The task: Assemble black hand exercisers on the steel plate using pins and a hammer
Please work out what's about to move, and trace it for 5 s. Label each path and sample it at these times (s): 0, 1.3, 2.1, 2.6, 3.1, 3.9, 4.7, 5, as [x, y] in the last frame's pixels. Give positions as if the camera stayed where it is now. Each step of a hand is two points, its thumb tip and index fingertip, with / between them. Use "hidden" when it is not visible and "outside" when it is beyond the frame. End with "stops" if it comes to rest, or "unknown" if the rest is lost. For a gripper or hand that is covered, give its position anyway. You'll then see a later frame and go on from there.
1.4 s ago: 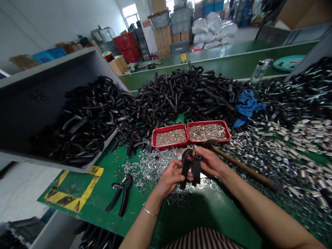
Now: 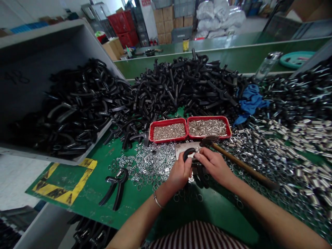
black handle with hooked end: [186, 159] [186, 157] [185, 157] [185, 157] [190, 155] hidden [191, 154] [197, 162]
black curved handle with socket: [200, 174] [192, 169] [190, 168] [190, 168] [190, 168] [191, 169] [196, 165] [187, 165]
wooden-handled claw hammer: [237, 161] [237, 161] [237, 161] [237, 161] [237, 161] hidden [246, 169] [285, 166]
left hand: [191, 158]/[190, 153] [196, 161]/[188, 153] [197, 126]/[197, 127] [189, 138]/[190, 137] [192, 154]/[189, 156] [197, 161]/[193, 158] [196, 167]/[195, 155] [188, 156]/[183, 140]
right hand: [196, 154]/[201, 162] [211, 131]/[209, 132] [209, 124]/[208, 124] [216, 119]/[213, 120] [208, 155]/[209, 159] [199, 150]/[199, 152] [220, 157]/[224, 161] [253, 141]/[257, 148]

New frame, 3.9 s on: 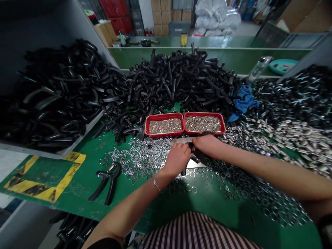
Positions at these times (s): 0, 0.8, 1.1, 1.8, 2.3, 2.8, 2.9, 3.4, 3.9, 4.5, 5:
black handle with hooked end: hidden [187, 149] [193, 156] stops
black curved handle with socket: [187, 163] [192, 159] [184, 158] [185, 160] [186, 157] [185, 157] [185, 156] [185, 159] stops
wooden-handled claw hammer: hidden [242, 164] [273, 161] [279, 158] stops
red-handled screwdriver: [209, 154] [209, 154] [209, 154] [216, 136] [202, 139] [200, 133] [207, 130] [213, 145] stops
left hand: [193, 155]/[189, 152] [191, 161]/[191, 149] [185, 150]/[180, 134] [189, 158]/[184, 149] [189, 157]/[184, 150] [188, 156]/[184, 151] [189, 157]/[184, 150] [159, 126]/[159, 127] [171, 129]/[172, 130] [188, 152]/[187, 151] [182, 149]/[184, 147]
right hand: [195, 145]/[195, 147] [215, 152]/[219, 156] [246, 138]/[248, 144] [209, 140]/[211, 138] [197, 140]/[198, 141] [195, 135]/[193, 143] [203, 133]/[200, 140] [196, 126]/[196, 128] [175, 124]/[176, 124] [186, 133]/[187, 135] [189, 151]/[189, 151]

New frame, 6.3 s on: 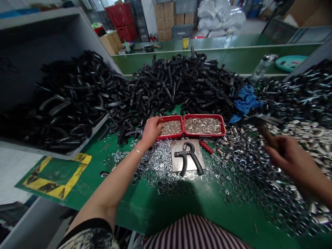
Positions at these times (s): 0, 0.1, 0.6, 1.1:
wooden-handled claw hammer: [280, 151] [251, 163] [217, 159] [226, 167]
left hand: [160, 125]/[164, 122] [165, 126]/[167, 125] [170, 143]/[170, 141] [185, 141]/[186, 143]
right hand: [257, 153]/[260, 149] [244, 162]/[243, 158] [207, 161]/[209, 163] [214, 159]/[218, 165]

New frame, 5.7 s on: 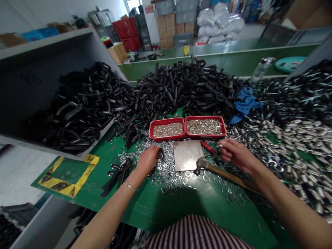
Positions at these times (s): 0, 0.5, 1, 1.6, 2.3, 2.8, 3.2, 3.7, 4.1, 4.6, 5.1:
black curved handle with socket: [160, 154] [161, 148] [176, 151] [178, 154] [181, 153] [180, 149] [183, 147] [190, 157] [175, 149] [180, 152] [189, 154]
small silver metal sleeve: [220, 145] [200, 147] [195, 153] [190, 156] [192, 152] [198, 146] [197, 146] [193, 143] [172, 134] [176, 141] [185, 142]
left hand: [155, 153]/[159, 153] [166, 150]/[167, 146] [186, 153]/[184, 151] [188, 153]/[186, 153] [189, 151]/[189, 153] [184, 154]/[183, 144] [186, 152]/[185, 143] [201, 156]/[199, 151] [179, 136]/[180, 139] [182, 141]/[184, 144] [189, 141]/[190, 143]
right hand: [222, 142]/[221, 143] [202, 147]/[202, 147] [196, 153]/[196, 152] [193, 155]/[194, 154] [194, 150]/[194, 153] [198, 148]/[198, 146] [198, 145]/[199, 143] [194, 141]/[194, 142] [206, 151]/[207, 154] [212, 147]/[211, 149] [194, 148]/[194, 146]

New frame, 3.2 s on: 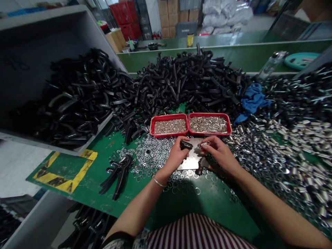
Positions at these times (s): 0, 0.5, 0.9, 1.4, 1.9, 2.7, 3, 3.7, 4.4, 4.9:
black curved handle with socket: [186, 146] [194, 157] [178, 148] [183, 151] [193, 153] [188, 152] [186, 152] [191, 155] [193, 158] [191, 149]
small silver metal sleeve: [201, 145] [197, 142] [175, 132] [179, 139] [189, 140] [198, 153] [176, 135] [182, 138] [189, 138] [186, 141]
screw with black knob: hidden hidden hidden hidden hidden hidden hidden hidden [204, 148] [196, 149]
left hand: [189, 151]/[188, 141] [207, 157]/[204, 150] [183, 135]/[183, 137] [186, 139]/[187, 142] [194, 140]/[194, 142] [201, 150]/[201, 150] [185, 135]/[186, 138] [191, 137]/[189, 141] [195, 139]/[197, 144] [193, 140]/[192, 143]
right hand: [203, 145]/[203, 142] [199, 140]/[198, 140] [210, 150]/[210, 153] [216, 147]/[215, 148] [199, 148]/[199, 145] [193, 156]/[192, 156] [241, 135]/[237, 134] unknown

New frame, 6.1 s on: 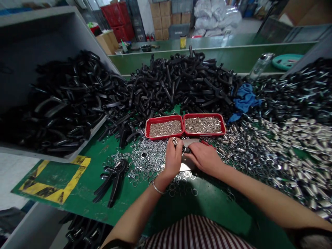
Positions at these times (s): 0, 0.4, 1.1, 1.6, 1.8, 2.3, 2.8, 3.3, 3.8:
wooden-handled claw hammer: hidden hidden [231, 178] [239, 166] [239, 164] [228, 164] [224, 156] [232, 163] [232, 163]
black curved handle with socket: [184, 151] [183, 159] [185, 152] [185, 152] [185, 152] [186, 153] [186, 152] [186, 155] [189, 160]
small silver metal sleeve: [175, 142] [180, 145] [194, 148] [194, 148] [194, 148] [195, 148] [193, 148] [195, 145] [195, 145]
left hand: [180, 143]/[181, 144] [184, 145]/[184, 147] [193, 127]/[193, 128] [194, 127]/[195, 127] [195, 124]/[195, 126] [185, 145]/[184, 148] [193, 159]/[186, 139] [196, 161]/[183, 145] [176, 112]/[181, 112]
right hand: [185, 153]/[188, 158] [185, 156]/[186, 164] [218, 175]/[218, 172] [229, 161]/[231, 159] [227, 158]/[229, 156] [219, 156]/[214, 158] [209, 153]/[208, 153] [207, 151]/[202, 153] [193, 145]/[192, 149]

